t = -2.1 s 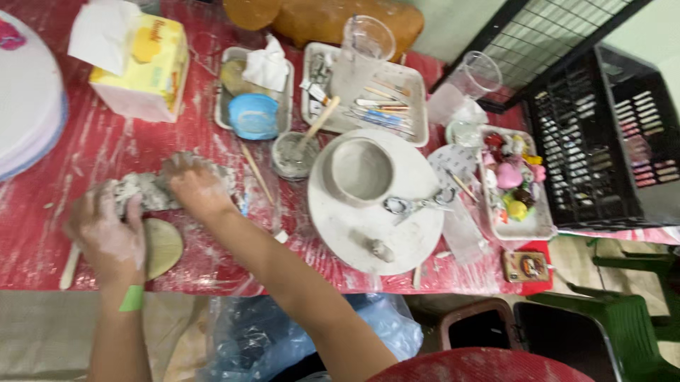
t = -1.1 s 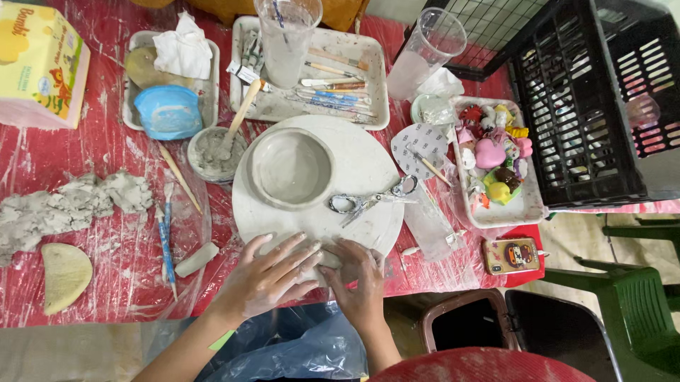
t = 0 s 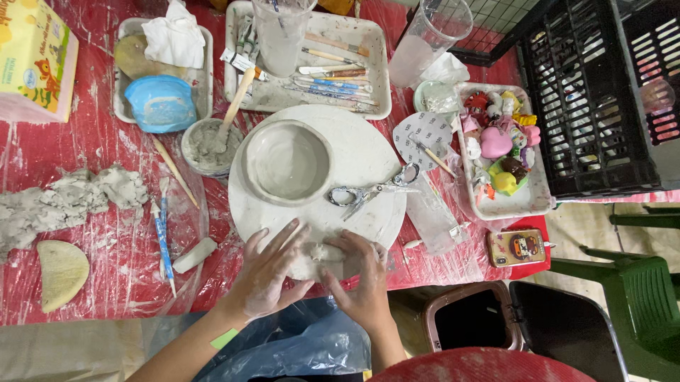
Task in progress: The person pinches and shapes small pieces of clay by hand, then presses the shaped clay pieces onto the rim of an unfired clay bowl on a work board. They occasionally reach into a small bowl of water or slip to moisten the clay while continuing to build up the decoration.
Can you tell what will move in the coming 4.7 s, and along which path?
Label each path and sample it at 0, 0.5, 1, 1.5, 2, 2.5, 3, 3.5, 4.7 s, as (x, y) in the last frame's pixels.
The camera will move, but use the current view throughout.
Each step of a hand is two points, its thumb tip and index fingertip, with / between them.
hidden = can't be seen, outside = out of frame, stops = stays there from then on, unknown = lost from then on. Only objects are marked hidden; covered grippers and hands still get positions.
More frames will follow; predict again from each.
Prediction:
oblong grey clay lump: (327, 253) (330, 254) (333, 251) (323, 242) (266, 221) (60, 231) (37, 239) (113, 246) (304, 247)
left hand: (310, 281)/(296, 245) (315, 274)/(317, 246) (325, 262)/(320, 217) (323, 249)/(305, 213) (273, 229)/(246, 198) (122, 221)/(34, 223) (111, 227)/(48, 217) (176, 230)/(123, 221) (292, 274)/(292, 271)
right hand: (326, 268)/(347, 235) (332, 265)/(344, 230) (337, 260)/(357, 221) (334, 253)/(358, 205) (316, 235)/(325, 198) (107, 162)/(98, 150) (130, 172)/(114, 165) (197, 190)/(179, 181) (307, 247)/(302, 227)

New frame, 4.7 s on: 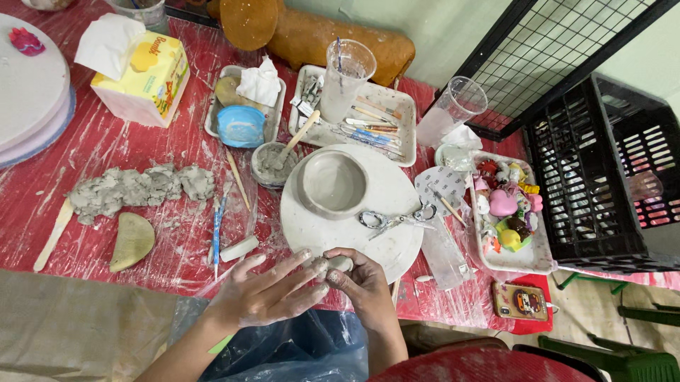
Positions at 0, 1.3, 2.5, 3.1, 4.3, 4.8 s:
oblong grey clay lump: (337, 264) (333, 274) (335, 281) (335, 280) (336, 288) (334, 294)
left hand: (314, 295)/(321, 286) (309, 290)/(317, 248) (313, 297)/(321, 248) (314, 290)/(318, 252) (316, 291)/(318, 253) (311, 303)/(325, 258)
right hand: (330, 274)/(327, 255) (329, 282)/(321, 266) (335, 286)/(322, 278) (337, 285)/(326, 273) (334, 298)/(323, 283) (331, 306)/(321, 290)

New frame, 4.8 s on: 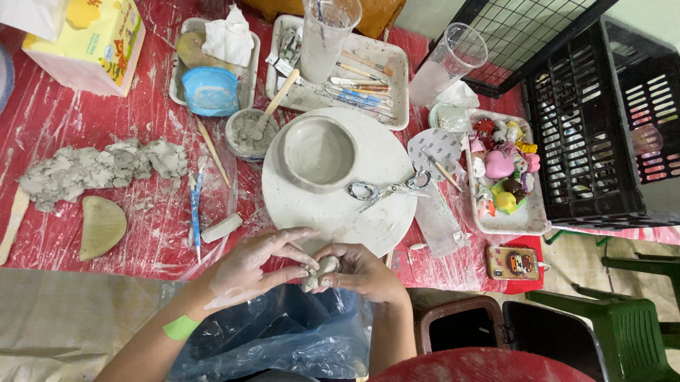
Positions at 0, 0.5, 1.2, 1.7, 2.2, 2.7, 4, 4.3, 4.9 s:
oblong grey clay lump: (325, 266) (327, 265) (330, 257) (329, 240) hidden hidden hidden hidden hidden
small spiky grey clay piece: hidden hidden (297, 237) (295, 222) (298, 234) (311, 243) (315, 242) (317, 245) (315, 251)
left hand: (302, 277)/(313, 231) (307, 273)/(313, 243) (297, 245)/(291, 211) (294, 229)/(294, 216) (295, 240)/(298, 229) (302, 251)/(304, 237) (305, 256)/(304, 242) (304, 254)/(305, 240) (308, 261)/(311, 245)
right hand: (323, 279)/(312, 262) (324, 278)/(314, 257) (330, 270)/(322, 248) (329, 249)/(331, 229) (336, 247)/(339, 233) (331, 258)/(335, 242) (320, 257)/(323, 239) (320, 257)/(329, 251) (330, 253)/(332, 245)

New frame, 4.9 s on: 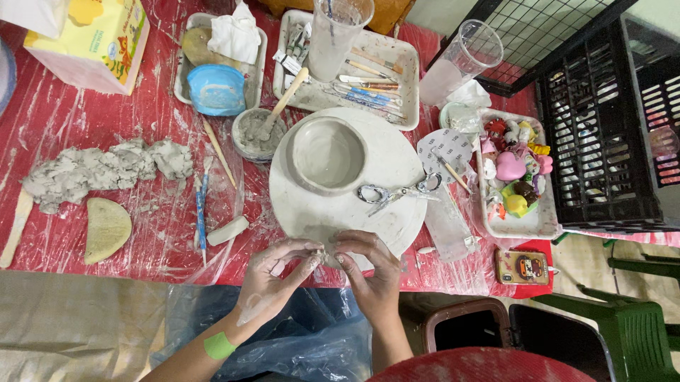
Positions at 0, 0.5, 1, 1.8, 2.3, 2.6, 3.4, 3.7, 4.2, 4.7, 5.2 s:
small spiky grey clay piece: (321, 253) (322, 254) (327, 256) (300, 246) (303, 252) (304, 260) (304, 262) (310, 264) (312, 269) (314, 269) (310, 258)
left hand: (313, 263)/(317, 246) (313, 263)/(315, 252) (316, 262)/(322, 250) (291, 262)/(296, 248) (294, 263)/(281, 227) (297, 271)/(280, 217) (298, 270)/(274, 210) (302, 271)/(276, 213) (301, 275)/(284, 215) (304, 277)/(282, 220) (302, 266)/(280, 215)
right hand: (337, 256)/(338, 248) (331, 265)/(334, 257) (335, 263)/(338, 255) (320, 264)/(331, 235) (314, 263)/(326, 239) (322, 261)/(338, 231) (333, 260)/(350, 239) (322, 272)/(342, 246) (325, 273)/(346, 240) (322, 272)/(344, 239) (318, 270)/(352, 254)

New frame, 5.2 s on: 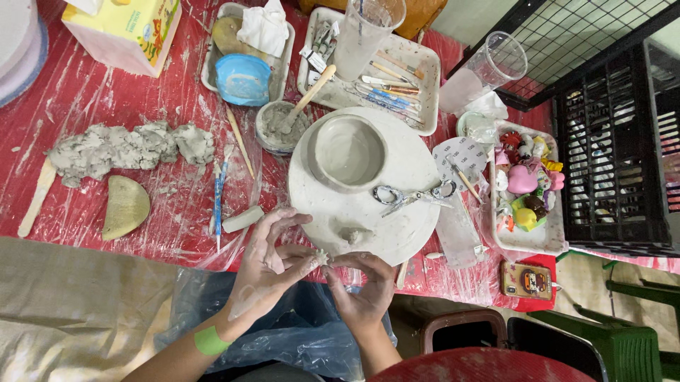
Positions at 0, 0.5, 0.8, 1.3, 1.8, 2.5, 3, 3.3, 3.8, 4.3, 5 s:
small spiky grey clay piece: (321, 257) (323, 257) (321, 258) (324, 255) (322, 263) (324, 275) (306, 216) stops
left hand: (313, 264)/(294, 212) (315, 266)/(293, 212) (312, 264)/(290, 210) (315, 261)/(290, 209) (315, 267)/(293, 211) (319, 280)/(308, 216) (305, 232)/(311, 198) (304, 215)/(319, 201) (154, 179)/(133, 157) (146, 170)/(115, 133) (128, 181)/(90, 151)
right hand: (327, 269)/(362, 256) (328, 268)/(361, 252) (334, 268)/(367, 243) (331, 270)/(362, 250) (346, 258)/(362, 236) (337, 279)/(347, 243) (383, 251)/(386, 249) (394, 255)/(387, 254) (298, 281)/(310, 268) (97, 155)/(108, 108) (47, 126)/(31, 106)

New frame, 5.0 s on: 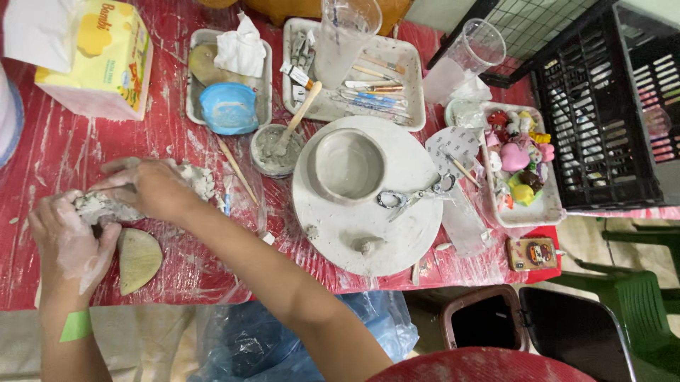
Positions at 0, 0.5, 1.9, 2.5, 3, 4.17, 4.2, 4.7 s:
tiny pinch of grey clay: hidden (104, 175) (249, 237) hidden hidden (358, 209) (363, 220) (259, 199)
left hand: (120, 219)/(77, 197) (110, 211)/(62, 179) (238, 246)/(228, 234) (144, 190)/(116, 162) (136, 182)/(91, 142) (265, 247)/(255, 220) (272, 248)/(263, 222) (149, 197)/(137, 180)
right hand: (30, 185)/(10, 168) (84, 170)/(91, 148) (260, 235)/(257, 226) (136, 186)/(133, 151) (232, 128)/(231, 116) (358, 216)/(361, 206) (365, 223)/(367, 214) (273, 206)/(268, 197)

